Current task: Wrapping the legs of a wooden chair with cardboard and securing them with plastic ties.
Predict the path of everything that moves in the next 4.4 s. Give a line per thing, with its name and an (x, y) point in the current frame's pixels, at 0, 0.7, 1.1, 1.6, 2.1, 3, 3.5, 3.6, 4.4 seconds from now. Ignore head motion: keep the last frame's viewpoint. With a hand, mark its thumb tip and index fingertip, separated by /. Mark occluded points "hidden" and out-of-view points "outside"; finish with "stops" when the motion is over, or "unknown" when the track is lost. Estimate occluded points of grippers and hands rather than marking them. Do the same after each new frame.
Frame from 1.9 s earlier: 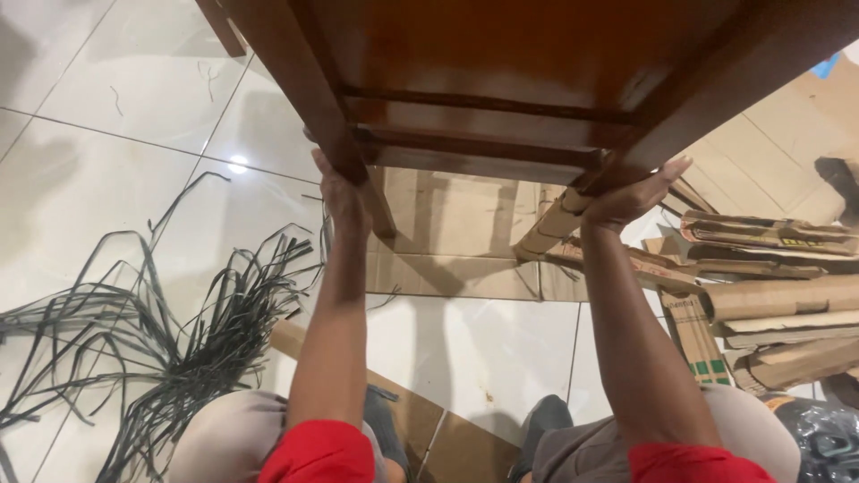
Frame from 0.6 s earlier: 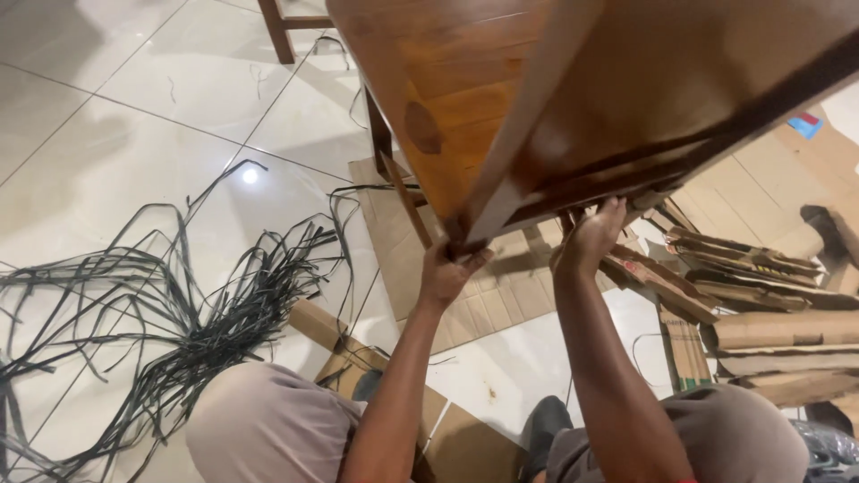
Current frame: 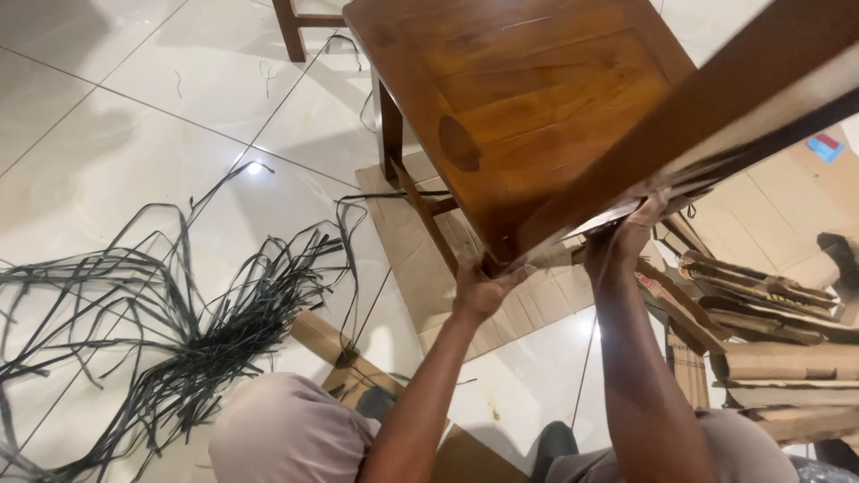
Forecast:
brown wooden chair: (537, 107) (548, 133) (558, 129) (543, 138) (557, 138) stops
short thin black tie: hidden (442, 364) (442, 364) (442, 364) (473, 366) (439, 373) (564, 389) (579, 393) hidden
left hand: (528, 275)/(516, 256) (611, 295)/(598, 287) (607, 300)/(596, 271) (584, 321)/(585, 283) (469, 343)/(466, 339) (420, 341)/(417, 343) (539, 359)/(539, 363) (553, 366)/(554, 368) (565, 382)/(565, 369)
right hand: (663, 190)/(658, 182) (631, 215)/(627, 209) (624, 237)/(614, 232) (606, 281)/(590, 276) (484, 353)/(482, 353) (463, 364)/(464, 363) (552, 381)/(546, 377) (560, 383)/(554, 380) (660, 368)/(658, 367)

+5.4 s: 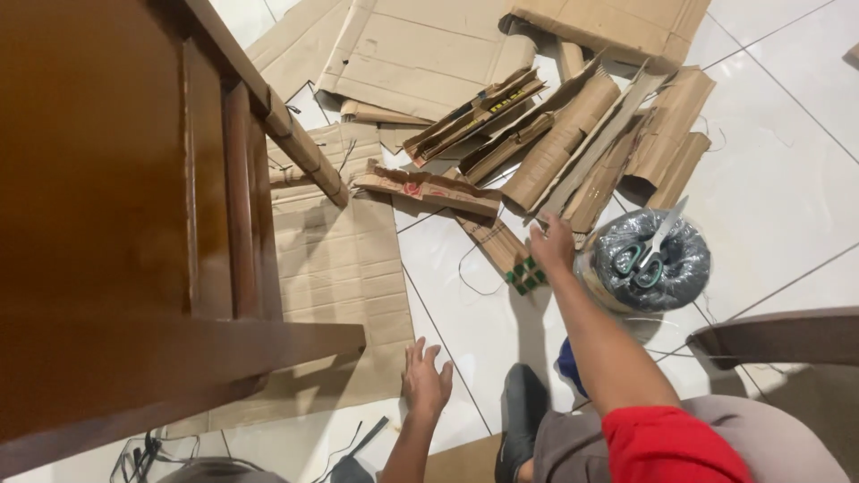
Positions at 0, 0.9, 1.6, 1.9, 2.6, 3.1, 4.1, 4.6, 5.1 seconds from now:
brown wooden chair: (114, 228) (114, 228) (114, 228) (114, 228) (114, 228) (114, 228) (114, 228) (89, 281) (95, 284)
long folded cardboard strip: (600, 145) (508, 219) (363, 351) (331, 352) (329, 339) (326, 341) (325, 364) (330, 359) (330, 369)
left hand: (448, 366)/(439, 351) (404, 340)/(403, 331) (346, 386)/(331, 373) (300, 367)/(297, 351) (359, 350)/(329, 331) (340, 337)/(329, 327) (302, 384)/(280, 358) (70, 416)/(8, 462) (33, 436)/outside
right hand: (533, 228)/(541, 212) (455, 309)/(459, 310) (397, 346)/(390, 338) (367, 346)/(358, 324) (342, 357)/(333, 307) (350, 360)/(345, 311) (299, 368)/(312, 340) (309, 365)/(315, 339) (313, 358)/(326, 333)

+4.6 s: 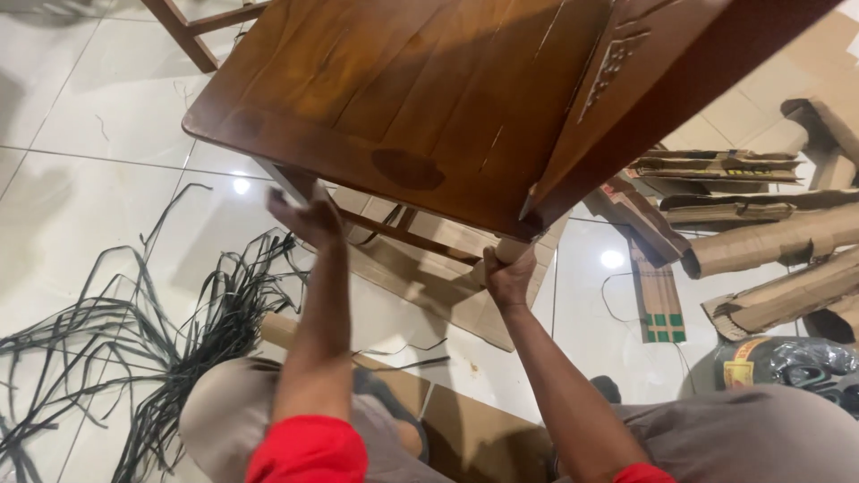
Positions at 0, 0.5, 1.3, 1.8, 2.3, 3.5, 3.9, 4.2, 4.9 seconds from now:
brown wooden chair: (429, 94) (430, 97) (318, 117) (265, 121) (261, 146) stops
long folded cardboard strip: (505, 258) (495, 266) (444, 254) (410, 236) (407, 233) (408, 225) stops
black plastic tie: hidden hidden hidden hidden hidden hidden hidden (231, 393) (344, 343)
left hand: (319, 186)/(275, 189) (300, 181)/(275, 164) (194, 229)/(174, 228) (225, 248)/(179, 266) (411, 248)/(405, 245) (326, 349)/(321, 339) (270, 372)/(252, 368) (252, 385)/(236, 388) (339, 351)/(340, 354)
right hand: (486, 252)/(505, 236) (490, 250)/(512, 238) (423, 251)/(441, 231) (386, 238)/(400, 218) (403, 250)/(403, 226) (399, 338)/(393, 330) (390, 362)/(377, 336) (389, 374)/(375, 339) (357, 333)/(360, 334)

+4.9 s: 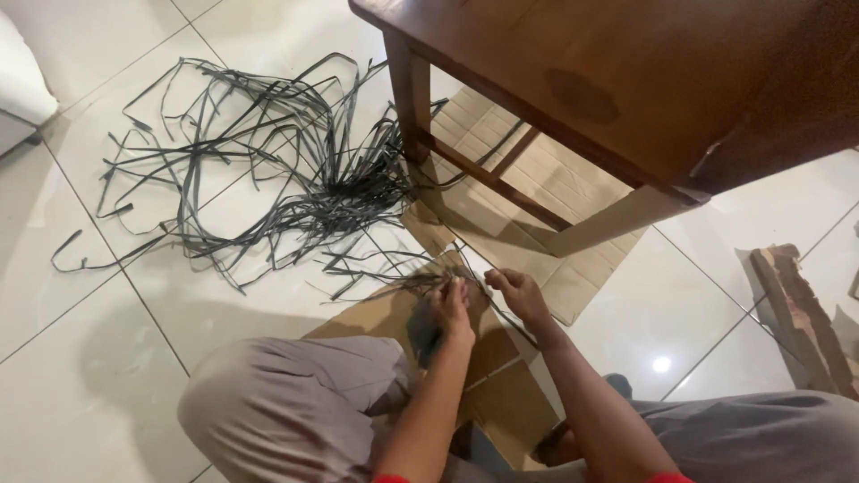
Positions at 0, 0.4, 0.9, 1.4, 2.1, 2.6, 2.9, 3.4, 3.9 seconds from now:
black plastic tie: (467, 272) (495, 281) (496, 281) (488, 295) (557, 294) (664, 222) (663, 211) (670, 221) (658, 219)
left hand: (456, 275)/(451, 278) (493, 280)/(492, 279) (489, 274)/(486, 275) (461, 271)/(455, 271) (559, 304)/(553, 300) (627, 236)/(621, 179) (620, 243)/(628, 205) (628, 238)/(632, 212) (611, 227)/(620, 201)
right hand: (489, 273)/(487, 275) (495, 281)/(494, 282) (503, 292)/(507, 295) (512, 316)/(516, 313) (560, 261)/(550, 265) (668, 226)/(659, 219) (668, 212)/(656, 205) (677, 212)/(663, 209) (679, 210)/(664, 192)

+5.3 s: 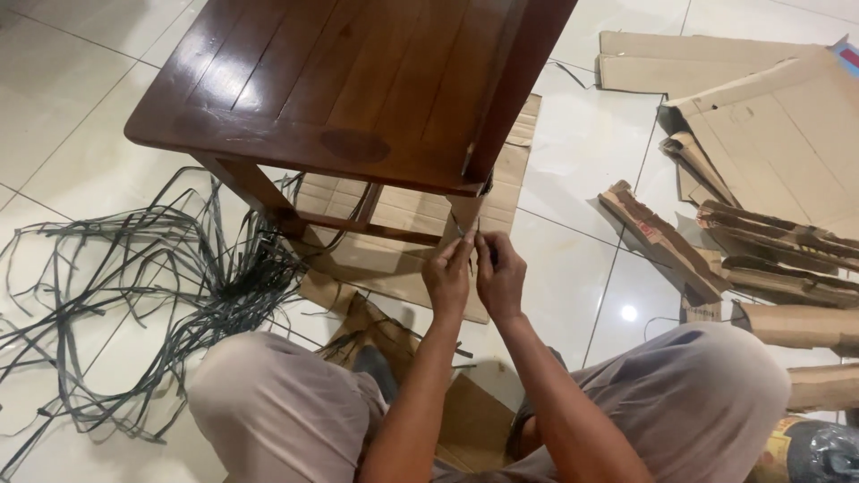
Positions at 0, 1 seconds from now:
right hand: (479, 239)/(475, 245) (465, 229)/(473, 228)

